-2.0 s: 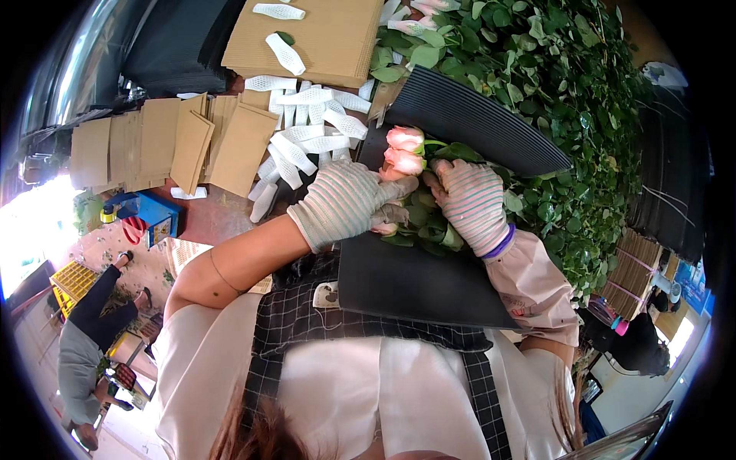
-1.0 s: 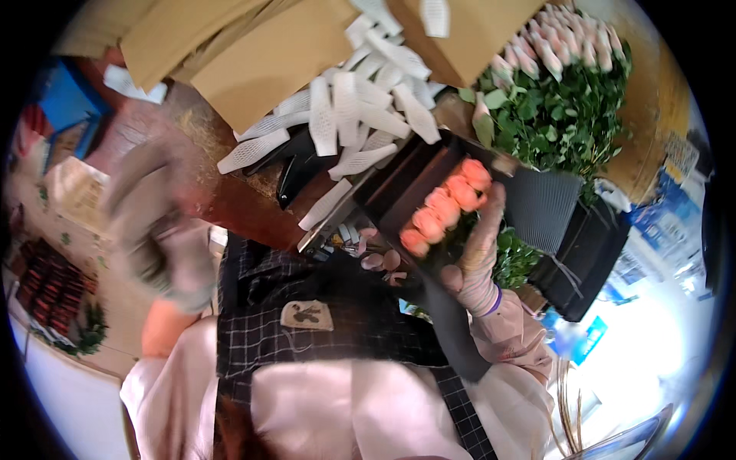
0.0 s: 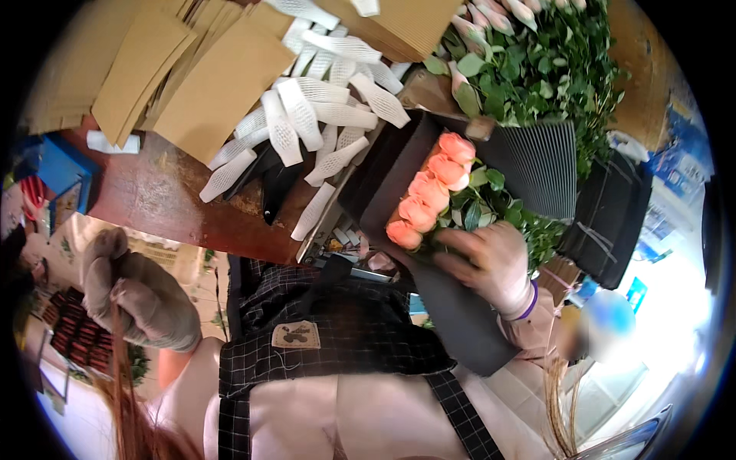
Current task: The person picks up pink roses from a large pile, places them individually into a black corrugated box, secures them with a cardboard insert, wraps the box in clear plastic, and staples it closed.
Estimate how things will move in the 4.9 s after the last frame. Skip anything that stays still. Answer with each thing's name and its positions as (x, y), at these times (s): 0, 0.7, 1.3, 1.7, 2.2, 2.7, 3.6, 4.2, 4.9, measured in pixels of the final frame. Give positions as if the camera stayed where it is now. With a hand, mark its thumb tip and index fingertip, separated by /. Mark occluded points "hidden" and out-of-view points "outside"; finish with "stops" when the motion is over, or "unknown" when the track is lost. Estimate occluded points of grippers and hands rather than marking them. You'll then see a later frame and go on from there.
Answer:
black corrugated wrapping sheet: (449, 230) (451, 270) (436, 184) (435, 189) (434, 186) (433, 187) (453, 176) (452, 181) (463, 194)
small brown cardboard insert: (138, 75) (138, 75) (138, 75) (141, 49) (219, 64) (146, 56) (432, 186) (431, 197) (416, 192)
left hand: (121, 301)/(98, 259) (382, 351)/(388, 265) (278, 80)/(255, 44) (157, 76)/(121, 27) (237, 109)/(201, 48) (138, 27)/outside (405, 162)/(396, 122) (394, 182)/(404, 143) (372, 239)/(417, 197)
right hand: (436, 257)/(450, 244) (458, 265)/(461, 255) (399, 238)/(419, 172) (393, 232)/(426, 158) (405, 234)/(447, 169) (395, 241)/(425, 172) (401, 213)/(437, 153) (404, 228)/(431, 167) (529, 123)/(524, 113)

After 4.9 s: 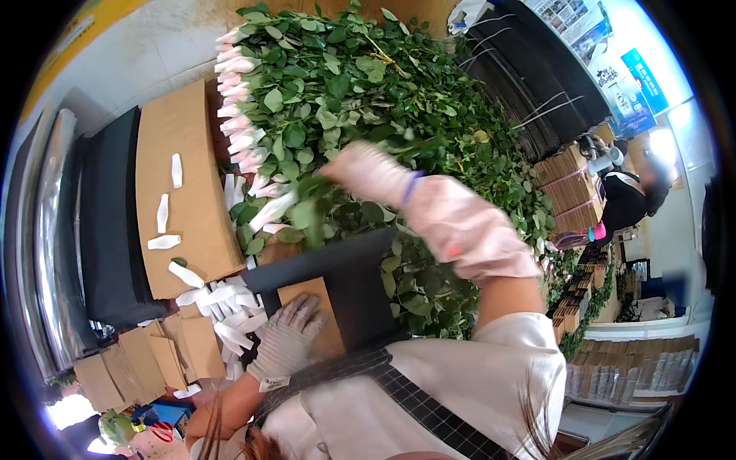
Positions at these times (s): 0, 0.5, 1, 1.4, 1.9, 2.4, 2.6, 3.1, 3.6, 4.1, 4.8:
pink rose with leafy stem: (276, 209) (354, 308) (317, 358) (316, 355) hidden hidden hidden hidden (311, 366) stops
pink rose with leafy stem: hidden hidden hidden hidden (255, 158) (376, 112) hidden (311, 324) (320, 333) (317, 334) hidden
white mesh bud sleeve: (273, 212) (360, 281) (325, 350) hidden hidden hidden hidden hidden hidden hidden hidden
white mesh bud sleeve: hidden hidden hidden hidden (253, 159) (374, 114) (353, 176) (309, 324) (318, 334) hidden hidden
left hand: (325, 352)/(321, 313) (304, 300)/(309, 294) (314, 362)/(306, 344) (284, 355)/(279, 339) (323, 360)/(323, 349) (321, 356)/(321, 346) (330, 355)/(326, 343) (310, 366)/(306, 349) (297, 349)/(295, 337) (305, 366)/(312, 352) (323, 359)/(327, 335)
right hand: (343, 176)/(334, 175) (485, 251)/(477, 244) (390, 328)/(391, 318) (393, 331)/(389, 320) (321, 142)/(305, 131) (393, 112)/(386, 102) (608, 90)/(606, 80) (355, 319)/(337, 307) (363, 323)/(339, 316) (363, 320)/(328, 321) (329, 193)/(312, 188)

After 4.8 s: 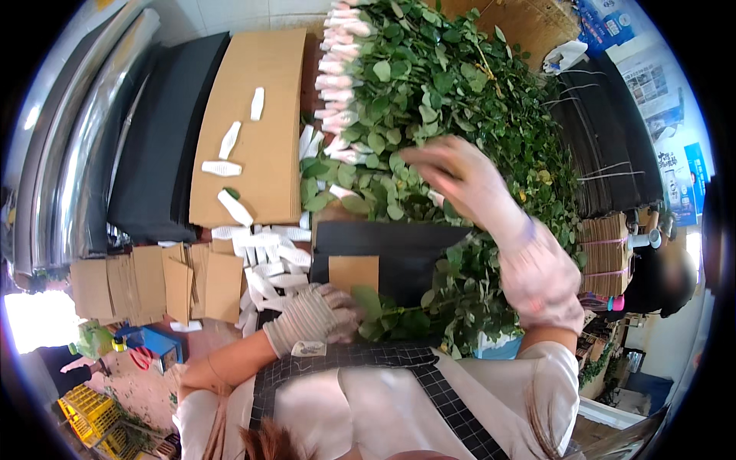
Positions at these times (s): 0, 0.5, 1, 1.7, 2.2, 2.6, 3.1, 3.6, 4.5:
pink rose with leafy stem: hidden (344, 114) hidden (339, 115) (702, 192) (673, 178) (432, 269) (345, 305) (339, 310)
white mesh bud sleeve: hidden hidden hidden hidden (701, 191) (672, 175) (437, 245) (352, 292) hidden
left hand: (347, 337)/(361, 315) (337, 327)/(354, 323) (349, 324)/(359, 306) (337, 327)/(345, 311) (343, 328)/(343, 316) (345, 320)/(358, 307) (337, 327)/(351, 312) (344, 329)/(360, 311) (344, 329)/(349, 309)
right hand: (425, 179)/(409, 168) (409, 120)/(413, 109) (637, 154)/(650, 136) (380, 121)/(382, 106) (687, 201)/(697, 188) (654, 204)/(657, 195) (506, 268)/(506, 238) (392, 293)/(376, 271) (395, 296)/(385, 286)

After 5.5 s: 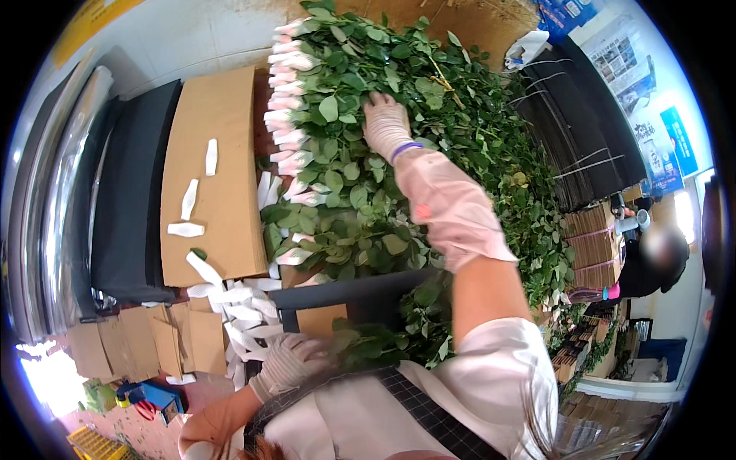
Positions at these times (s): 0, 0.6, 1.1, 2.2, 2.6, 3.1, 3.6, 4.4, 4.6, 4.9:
pink rose with leafy stem: hidden (321, 365) (321, 365) (322, 361) (319, 349) stops
pink rose with leafy stem: hidden (305, 284) (340, 313) (312, 328) (315, 319) (354, 340) (347, 351) hidden hidden hidden
white mesh bud sleeve: hidden (302, 285) (342, 309) hidden hidden hidden hidden hidden hidden hidden
pink rose petal: hidden hidden hidden hidden hidden hidden (365, 333) (249, 339) stops
left hand: (320, 367)/(326, 361) (339, 370)/(326, 343) (269, 299)/(351, 287) (326, 369)/(319, 340) (302, 348)/(289, 323) (358, 389)/(330, 342) (353, 374)/(349, 373) (345, 362)/(337, 329) (346, 366)/(338, 338) (335, 365)/(334, 343)
right hand: (369, 122)/(369, 109) (473, 198)/(442, 174) (378, 301)/(359, 278) (351, 318)/(328, 312) (353, 316)/(332, 308) (388, 340)/(362, 326) (386, 337)/(352, 323) (358, 327)/(340, 314) (353, 339)/(332, 320) (353, 178)/(353, 163)

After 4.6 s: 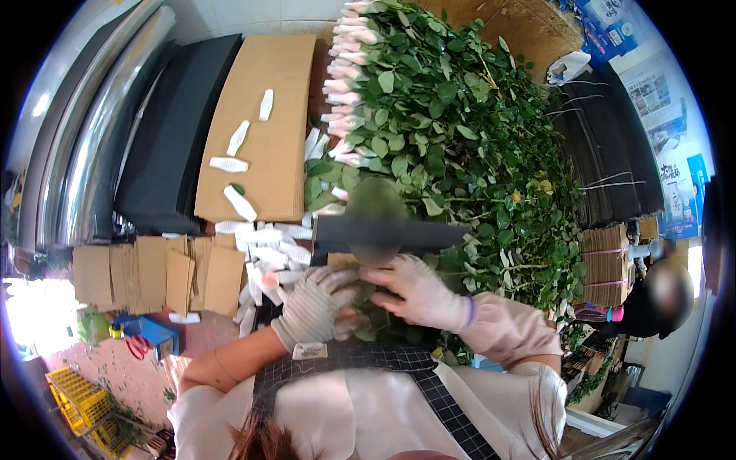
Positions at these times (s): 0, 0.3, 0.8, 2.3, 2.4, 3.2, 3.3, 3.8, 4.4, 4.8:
pink rose with leafy stem: hidden (350, 143) (440, 176) (351, 221) (351, 221) (351, 221) (351, 221) hidden hidden hidden
pink rose with leafy stem: hidden hidden hidden (354, 57) (352, 66) (369, 128) (405, 143) hidden hidden (358, 214)
white mesh bud sleeve: hidden hidden hidden (349, 59) (348, 68) (367, 131) (403, 145) (532, 184) hidden (358, 199)
left hand: (361, 325)/(359, 295) (348, 325)/(352, 301) (352, 322)/(352, 301) (274, 243)/(257, 206) (273, 244)/(257, 208) (256, 254)/(246, 225) (257, 252)/(248, 226) (244, 245)/(234, 217) (318, 274)/(297, 205) (344, 214)/(368, 167)
right hand: (377, 293)/(362, 269) (398, 148)/(400, 135) (454, 158)/(451, 146) (402, 75)/(402, 65) (400, 81)/(402, 72) (413, 107)/(406, 94) (446, 119)/(438, 108) unknown

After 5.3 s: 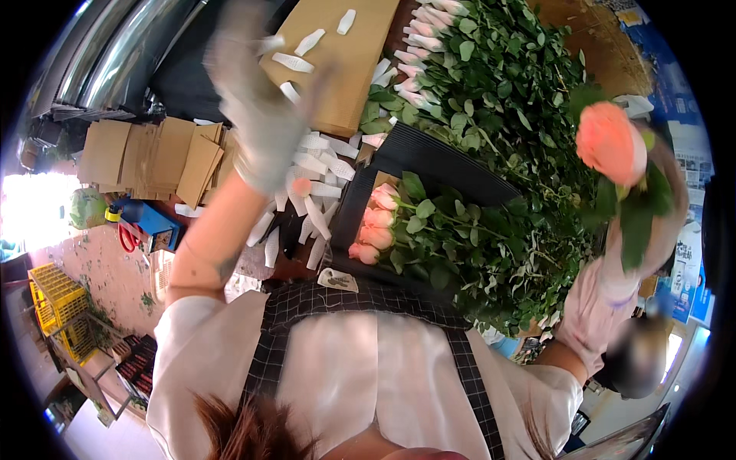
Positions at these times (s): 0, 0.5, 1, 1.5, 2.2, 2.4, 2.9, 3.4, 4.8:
small brown cardboard insert: (244, 172) (244, 172) (244, 172) (244, 172) (244, 172) (244, 172) (244, 172) (244, 172) (387, 216)
pink rose with leafy stem: (612, 143) (390, 185) (387, 173) (388, 180) (388, 180) (388, 180) (392, 181) (393, 181) hidden
white mesh bud sleeve: (267, 45) (282, 50) stops
left hand: (350, 82)/(320, 33) (389, 240)/(390, 204) (394, 230)/(406, 201) (314, 204)/(320, 187) (321, 218)/(324, 204) (330, 215)/(331, 197) (366, 187)/(374, 166) (380, 180)/(384, 161) (362, 198)/(369, 173)
right hand: (618, 149)/(621, 129) (438, 210)/(416, 185) (444, 218)/(425, 186) (393, 263)/(412, 258) (397, 266)/(409, 263) (398, 267)/(409, 264) (424, 195)/(424, 187) (421, 195)/(424, 189) (390, 215)/(395, 218)

